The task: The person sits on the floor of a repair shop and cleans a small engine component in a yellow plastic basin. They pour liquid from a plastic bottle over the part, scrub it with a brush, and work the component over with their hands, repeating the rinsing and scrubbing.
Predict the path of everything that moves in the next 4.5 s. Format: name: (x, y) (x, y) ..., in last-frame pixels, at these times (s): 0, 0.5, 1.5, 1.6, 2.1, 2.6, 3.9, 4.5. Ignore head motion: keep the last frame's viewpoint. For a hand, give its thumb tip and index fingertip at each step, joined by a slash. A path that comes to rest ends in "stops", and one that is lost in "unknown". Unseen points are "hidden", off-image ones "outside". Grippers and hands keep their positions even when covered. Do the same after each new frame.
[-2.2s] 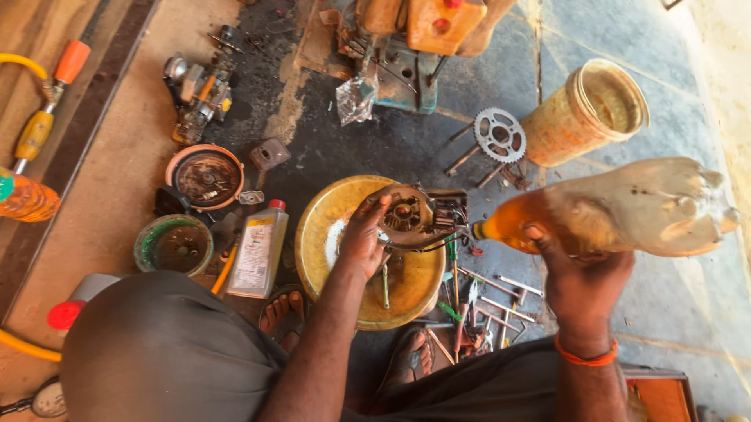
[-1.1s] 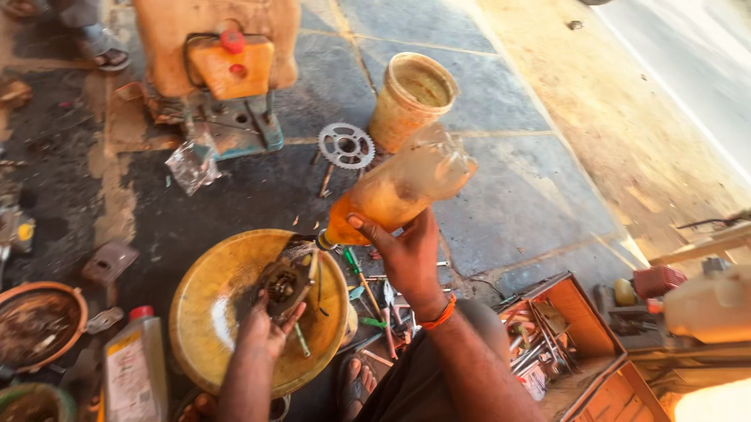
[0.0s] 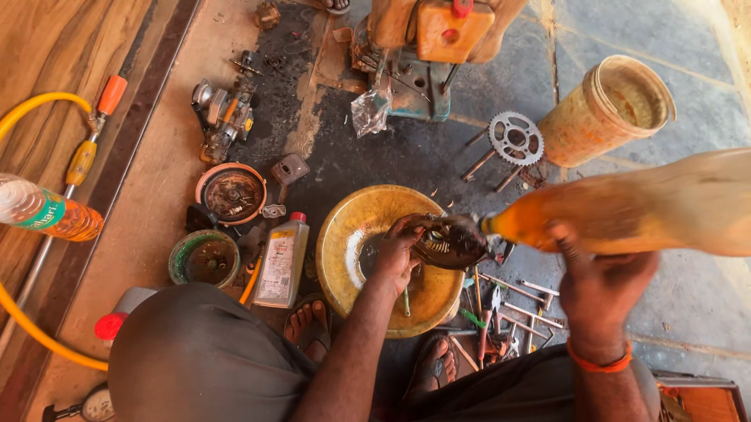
clear plastic bottle of amber liquid: (628, 211) (595, 213) (587, 206) (586, 205) (616, 217) (598, 222) (593, 220) (625, 207)
metal engine component with wires: (448, 241) (443, 246) (435, 259) (427, 259) (412, 253) (420, 253) (437, 268) (427, 237)
left hand: (421, 230)/(421, 215) (417, 226)/(424, 216) (408, 225)/(426, 231) (407, 225)/(435, 227) (411, 223)/(431, 235) (395, 209)/(427, 220) (427, 220)/(436, 230) (433, 252)/(419, 215)
right hand: (556, 225)/(601, 204) (515, 234)/(557, 210) (554, 221)/(563, 202) (583, 211)/(564, 194) (571, 227)/(597, 211) (527, 242)/(569, 212) (518, 249)/(556, 219) (550, 227)/(581, 210)

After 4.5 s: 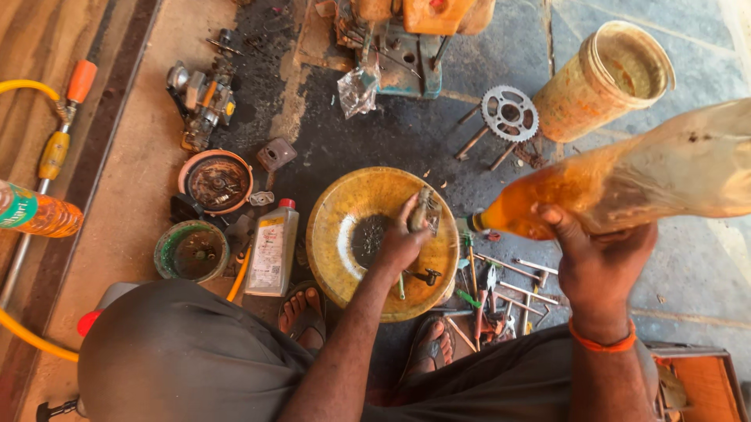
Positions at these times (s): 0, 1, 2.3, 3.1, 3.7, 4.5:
clear plastic bottle of amber liquid: (622, 182) (627, 189) (617, 182) (588, 191) (614, 178) (613, 179)
left hand: (426, 233)/(411, 196) (389, 198)/(403, 208) (414, 229)/(417, 209) (407, 203)/(413, 204) (426, 227)/(430, 211) (399, 196)/(404, 192)
right hand: (544, 205)/(576, 186) (578, 209)/(625, 181) (567, 197)/(590, 172) (524, 213)/(553, 186) (544, 193)/(572, 181) (554, 189)/(590, 168)

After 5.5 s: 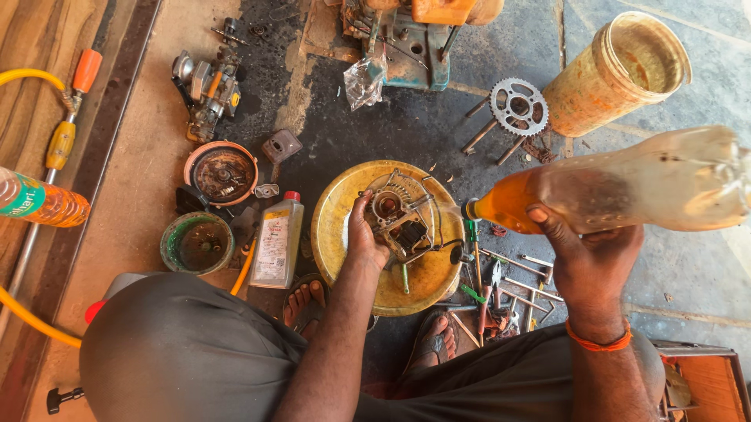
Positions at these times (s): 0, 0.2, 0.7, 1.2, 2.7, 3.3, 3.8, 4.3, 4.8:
clear plastic bottle of amber liquid: (613, 188) (598, 188) (590, 197) (587, 190) (601, 196) (553, 208) (545, 210) (592, 196) (588, 200)
metal engine component with wires: (401, 217) (397, 216) (416, 220) (406, 225) (397, 222) (402, 220) (396, 225) (407, 215) (405, 220)
left hand: (365, 192)/(380, 191) (359, 192)/(381, 188) (391, 188)/(398, 186) (378, 220)/(394, 216) (386, 195)/(423, 202) (383, 195)/(420, 204) (383, 206)/(415, 213) (396, 196)/(434, 210) (397, 202)/(431, 210)
right hand: (534, 207)/(573, 184) (531, 216)/(562, 188) (523, 215)/(561, 192) (541, 211)/(565, 186) (522, 219)/(555, 193) (490, 242)/(514, 209) (491, 244)/(515, 213) (549, 213)/(576, 192) (542, 224)/(563, 195)

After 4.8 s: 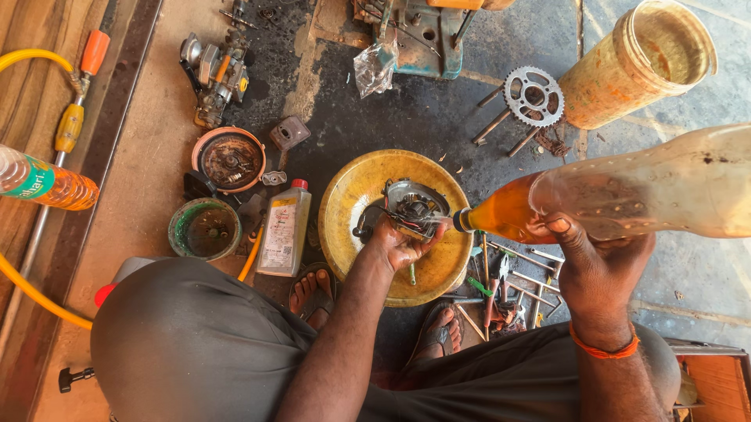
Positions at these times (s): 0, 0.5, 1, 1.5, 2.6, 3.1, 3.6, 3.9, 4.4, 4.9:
clear plastic bottle of amber liquid: (616, 192) (616, 187) (597, 188) (589, 173) (519, 212) (520, 203) stops
metal engine component with wires: (413, 211) (420, 205) (414, 212) (424, 218) (410, 199) (407, 192) (412, 190) (390, 180) (375, 187) (377, 190)
left hand: (406, 193)/(440, 201) (408, 189)/(447, 202) (410, 187)/(432, 209) (421, 187)/(426, 204) (392, 177)/(421, 182) (373, 172)/(418, 177) (380, 167)/(436, 192) (414, 176)/(424, 184) (395, 171)/(404, 181) (411, 177)/(418, 177)
right hand: (558, 218)/(580, 188) (570, 208)/(600, 182) (542, 213)/(573, 185) (574, 176)/(571, 179) (506, 224)/(532, 202) (507, 196)/(533, 177) (448, 192)/(441, 204) (440, 184)/(432, 194) (403, 227)/(410, 223) (477, 203)/(469, 192)

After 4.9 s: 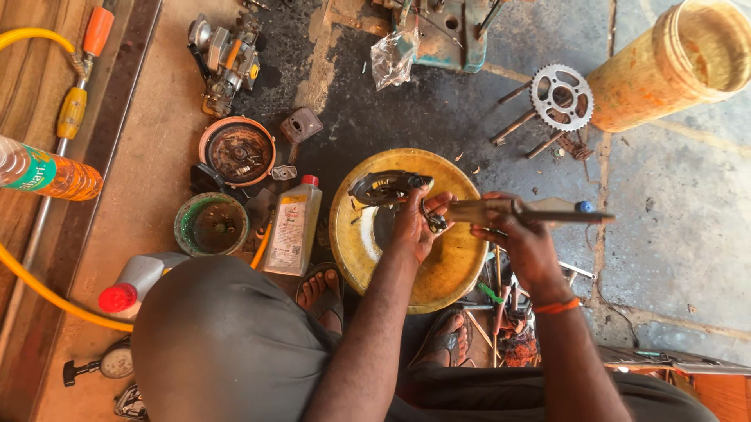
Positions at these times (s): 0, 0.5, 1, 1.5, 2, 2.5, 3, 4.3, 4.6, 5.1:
metal engine component with wires: (391, 191) (391, 185) (385, 180) (397, 179) (393, 170) (398, 169) (402, 175) (399, 208) stops
black-handled paintbrush: (528, 215) (472, 242) (479, 234) (464, 237) (492, 241) (473, 243) (485, 236) (503, 222) (462, 249) (456, 253)
right hand: (496, 212)/(488, 199) (450, 232)/(446, 220) (459, 231)/(448, 222) (453, 238)/(450, 222) (455, 231)/(454, 221) (448, 238)/(444, 228) (460, 235)/(459, 214) (469, 210)/(464, 205) (445, 239)/(436, 221) (448, 237)/(440, 219)

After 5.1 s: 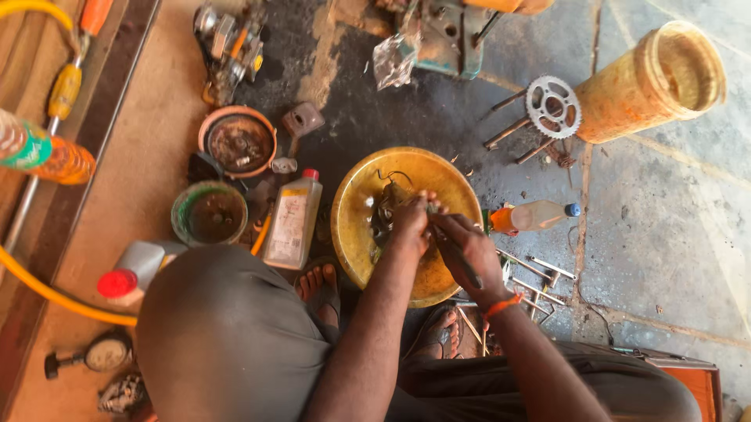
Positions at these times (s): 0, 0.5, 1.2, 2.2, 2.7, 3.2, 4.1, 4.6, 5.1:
metal engine component with wires: (393, 207) (387, 211) (374, 207) (392, 216) (402, 216) (398, 224) stops
black-handled paintbrush: (454, 250) (475, 236) (472, 228) (453, 235) (509, 216) (460, 216) (408, 234) (415, 225) (387, 240)
left hand: (423, 178)/(435, 180) (424, 182)/(435, 186) (366, 186)/(356, 183) (411, 199)/(418, 200) (444, 222)/(451, 220) (402, 215)/(400, 200) (366, 210)/(371, 213) (369, 213)/(376, 225) (362, 217)/(375, 229)
right hand: (447, 234)/(440, 216) (450, 225)/(444, 210) (443, 217)/(440, 215) (426, 227)/(422, 215) (474, 213)/(469, 209) (426, 217)/(419, 211) (383, 229)/(381, 213) (386, 226)/(383, 216) (386, 245)/(374, 240)

